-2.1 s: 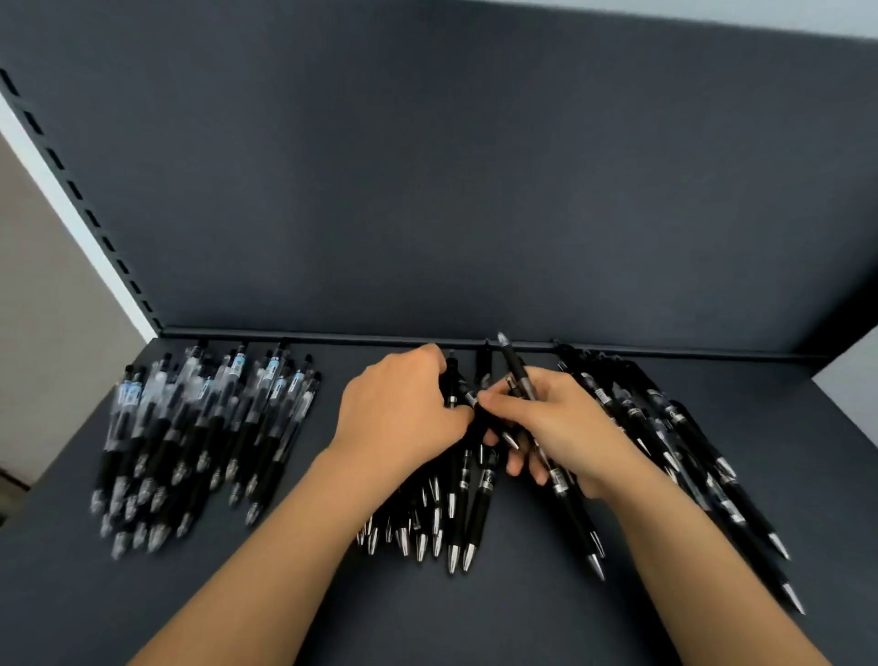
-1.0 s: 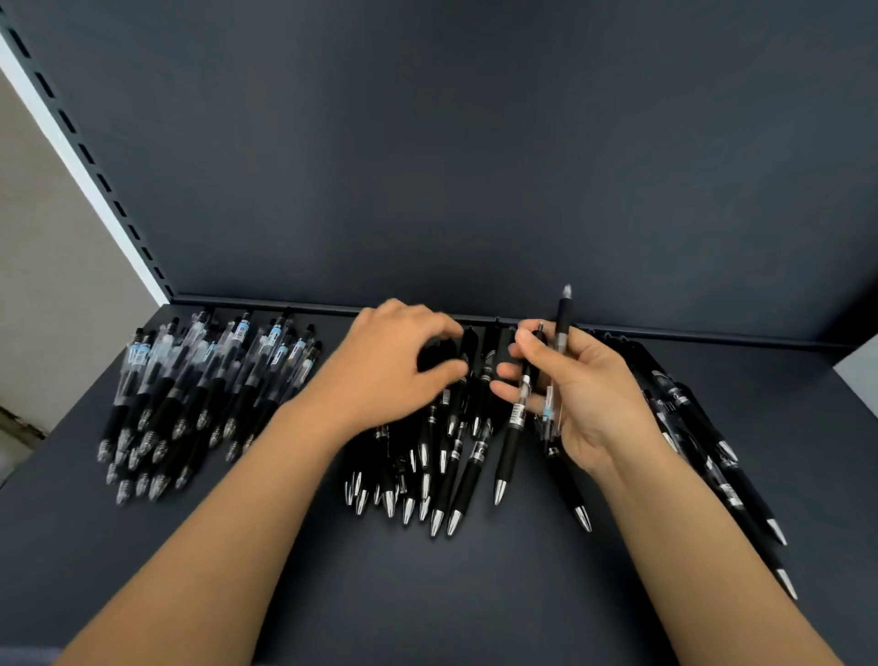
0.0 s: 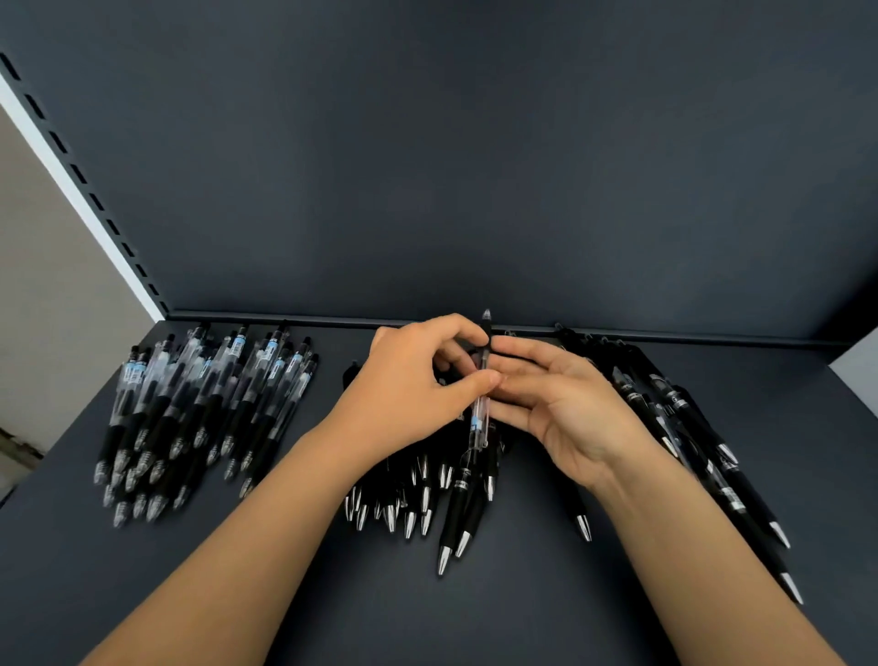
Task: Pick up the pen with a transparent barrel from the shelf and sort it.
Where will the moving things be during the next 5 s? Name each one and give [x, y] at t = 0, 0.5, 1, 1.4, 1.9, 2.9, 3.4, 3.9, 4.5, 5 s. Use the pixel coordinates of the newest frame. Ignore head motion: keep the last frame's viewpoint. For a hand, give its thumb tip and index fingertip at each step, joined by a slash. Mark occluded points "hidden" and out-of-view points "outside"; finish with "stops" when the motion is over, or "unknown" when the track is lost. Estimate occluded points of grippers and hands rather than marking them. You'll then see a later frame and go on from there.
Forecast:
clear-barrel pen with blue label: [481, 384] [263, 351] [246, 377] [234, 394] stops
black pen with silver tip: hidden hidden hidden hidden hidden [695, 376] [682, 374] [714, 372] [630, 303] [399, 368]
clear-barrel pen with blue label: hidden hidden hidden hidden [681, 478] [681, 478] [695, 475] [741, 462] [756, 462] [523, 422]
black pen with silver tip: hidden hidden hidden hidden [667, 476] [667, 476] [682, 474] [714, 463] [736, 465] [549, 433]
black pen with silver tip: hidden hidden hidden hidden hidden [731, 465] [724, 456] [759, 454] [723, 438] [527, 434]
left hand: [500, 372]/[495, 343] [276, 338]/[263, 314] [261, 355]/[268, 322] [508, 417]/[499, 338] [691, 397]/[661, 354] [624, 335]/[633, 324] [637, 363]/[632, 347] [637, 359]/[642, 353] [616, 259]/[625, 270] [408, 348]/[404, 323]
right hand: [493, 383]/[483, 341] [386, 374]/[372, 334] [294, 394]/[313, 324] [537, 405]/[556, 349] [697, 433]/[721, 414] [680, 375]/[696, 368] [676, 413]/[694, 389] [705, 409]/[732, 410] [698, 401]/[677, 433] [486, 366]/[474, 370]

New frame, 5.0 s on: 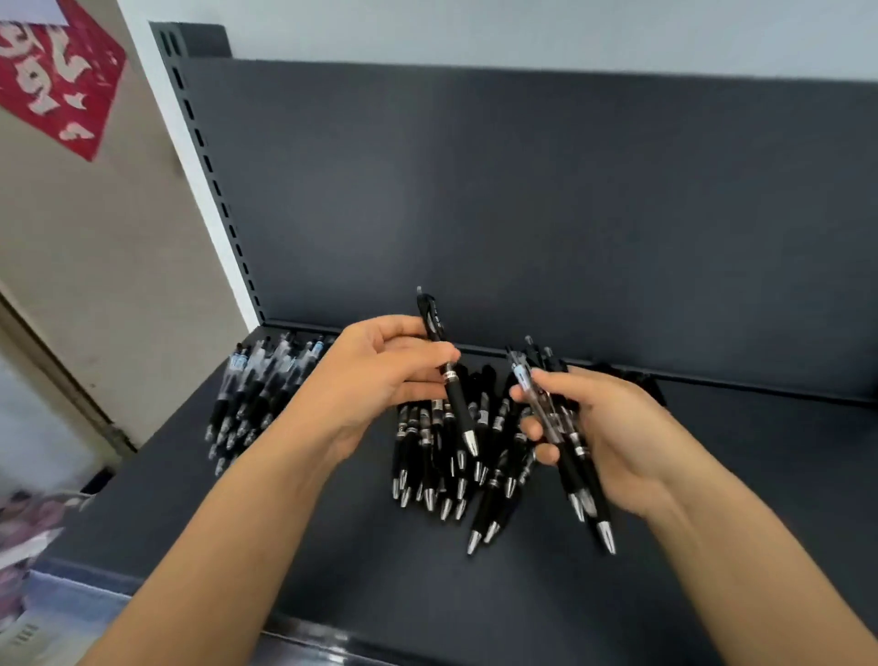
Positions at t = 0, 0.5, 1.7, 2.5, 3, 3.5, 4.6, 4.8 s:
black pen with silver tip: [447, 371] [469, 409] hidden hidden hidden hidden hidden hidden
clear-barrel pen with blue label: [549, 428] [499, 409] [301, 376] hidden hidden hidden hidden hidden
black pen with silver tip: [576, 450] [541, 438] [399, 422] [469, 387] [499, 440] [499, 440] hidden hidden
black pen with silver tip: [551, 439] [512, 408] [367, 395] [521, 407] [535, 415] [518, 432] hidden hidden
left hand: [456, 354]/[454, 336] [471, 400]/[468, 350] [332, 338]/[310, 327] [475, 345]/[471, 309] [498, 381]/[467, 337] [519, 438]/[476, 344] [624, 463]/[614, 429] [603, 448]/[609, 429]
right hand: [520, 377]/[510, 382] [484, 384]/[483, 369] [342, 388]/[356, 355] [487, 379]/[518, 327] [541, 387]/[538, 352] [512, 405]/[522, 376] [633, 422]/[616, 400] [649, 416]/[643, 392]

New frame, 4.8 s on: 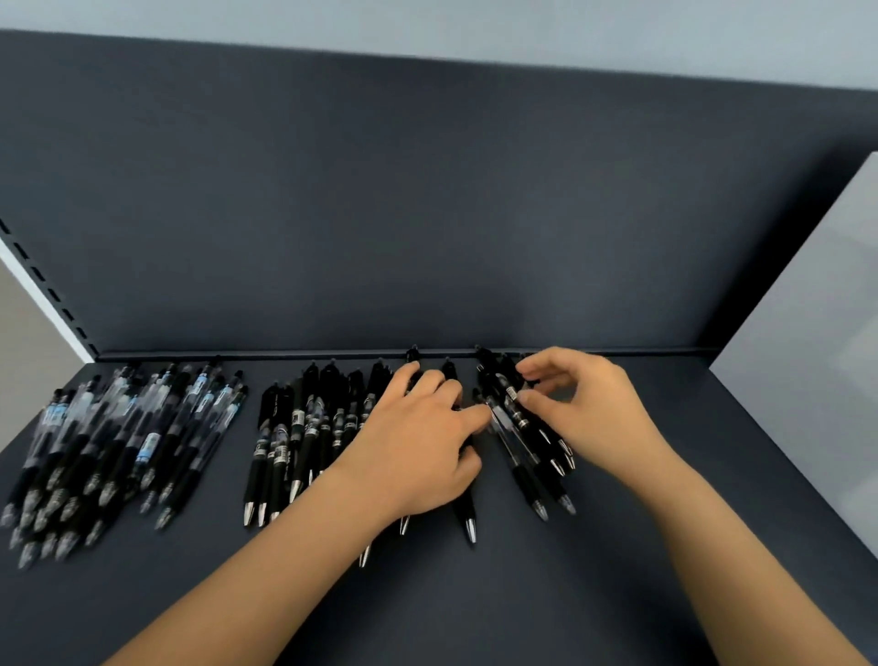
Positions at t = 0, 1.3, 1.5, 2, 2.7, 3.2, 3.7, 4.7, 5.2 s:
pair of clear-barrel pens: [516, 450] [515, 450] [522, 443] [552, 431] [165, 417] [107, 424] hidden hidden hidden
small bunch of black pens: [524, 409] [517, 411] [528, 406] [549, 387] [342, 377] [216, 425] [222, 431] [391, 435] [413, 432]
pile of black pens: [329, 439] [329, 439] [329, 439] [329, 439] [329, 439] [329, 439] [329, 439] [329, 439] [361, 447]
left hand: [481, 435]/[487, 414] [515, 422]/[481, 388] [523, 426]/[499, 383] [553, 404]/[546, 355] [199, 392]/[182, 333] [148, 387]/[139, 343] [140, 376]/[147, 361] [347, 391]/[305, 345] [382, 416]/[299, 364]
right hand: [521, 396]/[513, 374] [518, 397]/[520, 392] [521, 385]/[524, 410] [521, 356]/[510, 383] [287, 357]/[295, 373] [157, 362]/[170, 383] [155, 388]/[189, 389] [396, 386]/[401, 369] [389, 391]/[405, 346]

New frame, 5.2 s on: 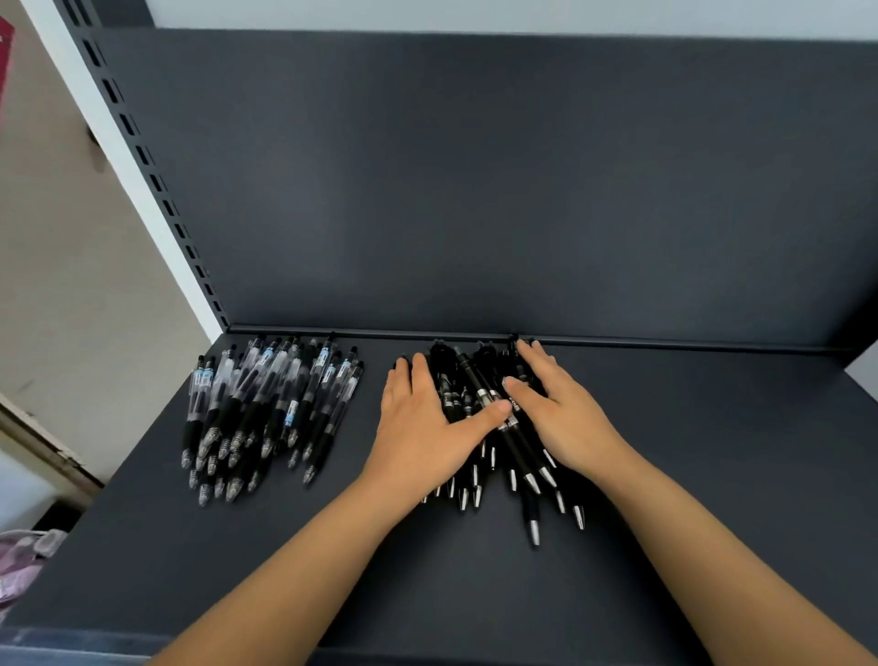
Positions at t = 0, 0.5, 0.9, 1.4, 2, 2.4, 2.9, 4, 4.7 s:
pile of black pens: [477, 426] [501, 421] [501, 421] [502, 420] [537, 415] stops
clear-barrel pen with blue label: hidden hidden hidden hidden hidden hidden hidden [338, 401] [376, 401]
clear-barrel pen with blue label: hidden hidden hidden hidden hidden hidden hidden [356, 426] [397, 429]
clear-barrel pen with blue label: hidden hidden hidden hidden hidden hidden hidden [344, 388] [387, 383]
left hand: [505, 397]/[415, 343] [529, 402]/[443, 337] [507, 378]/[444, 330] [511, 375]/[449, 335] [470, 435]/[434, 353] [340, 405]/[294, 348] [288, 367]/[283, 325] [259, 363]/[255, 327] [258, 353]/[245, 317]
right hand: [506, 373]/[517, 331] [535, 370]/[540, 337] [547, 381]/[536, 343] [538, 371]/[529, 341] [536, 404]/[537, 352] [370, 398]/[365, 350] [308, 372]/[352, 360] [323, 396]/[344, 393] [366, 371]/[368, 385]

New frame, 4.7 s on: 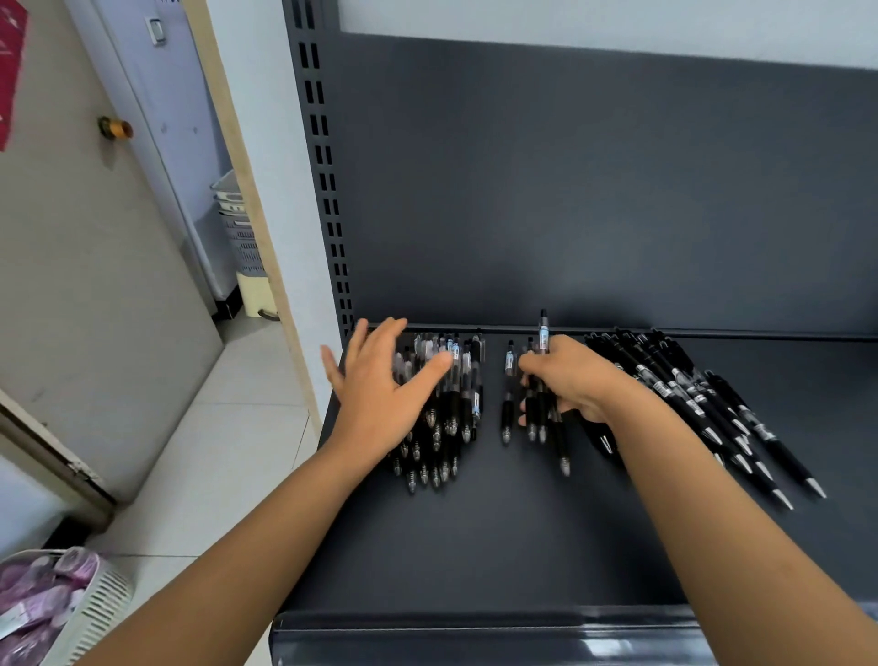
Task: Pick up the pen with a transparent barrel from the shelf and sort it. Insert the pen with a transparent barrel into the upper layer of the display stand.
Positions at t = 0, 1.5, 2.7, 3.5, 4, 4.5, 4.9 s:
clear-barrel pen with blue label: [531, 391] [563, 375] outside outside outside stops
clear-barrel pen with blue label: [557, 416] [581, 436] outside outside outside outside outside
clear-barrel pen with blue label: [542, 373] [610, 388] outside outside outside outside outside
left hand: [450, 346]/[407, 313] [587, 330]/[571, 326] outside outside outside outside outside
right hand: [518, 363]/[522, 376] [558, 374]/[543, 336] outside outside outside outside outside

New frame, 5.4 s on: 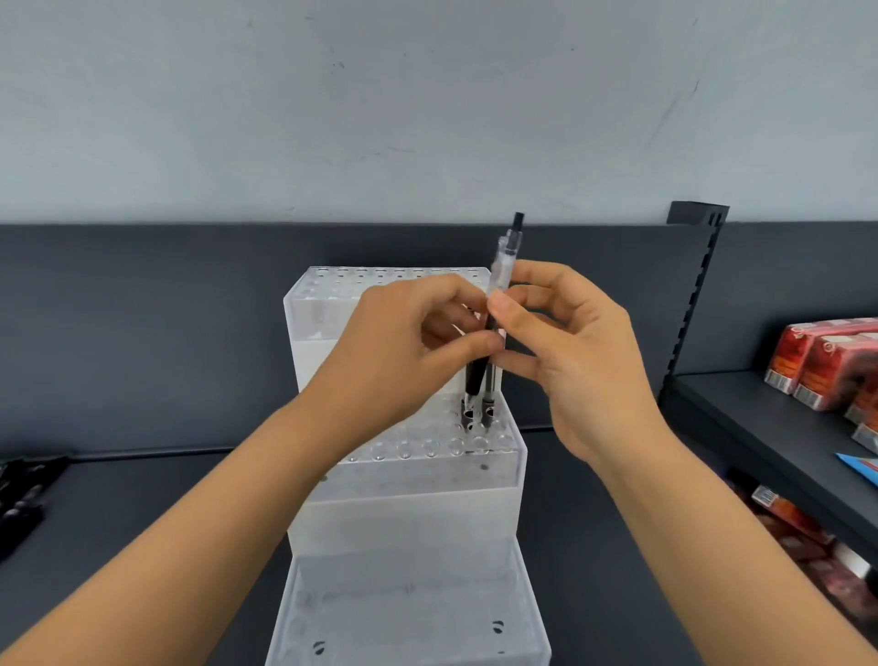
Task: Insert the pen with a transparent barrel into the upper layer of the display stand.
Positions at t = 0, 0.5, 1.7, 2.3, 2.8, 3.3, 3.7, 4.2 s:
clear-barrel pen with blue label: [494, 309] [447, 346] hidden hidden hidden hidden hidden hidden
left hand: [503, 340]/[494, 319] [463, 365]/[447, 353] outside outside outside outside outside outside
right hand: [497, 298]/[496, 273] [492, 385]/[487, 360] outside outside outside outside outside outside

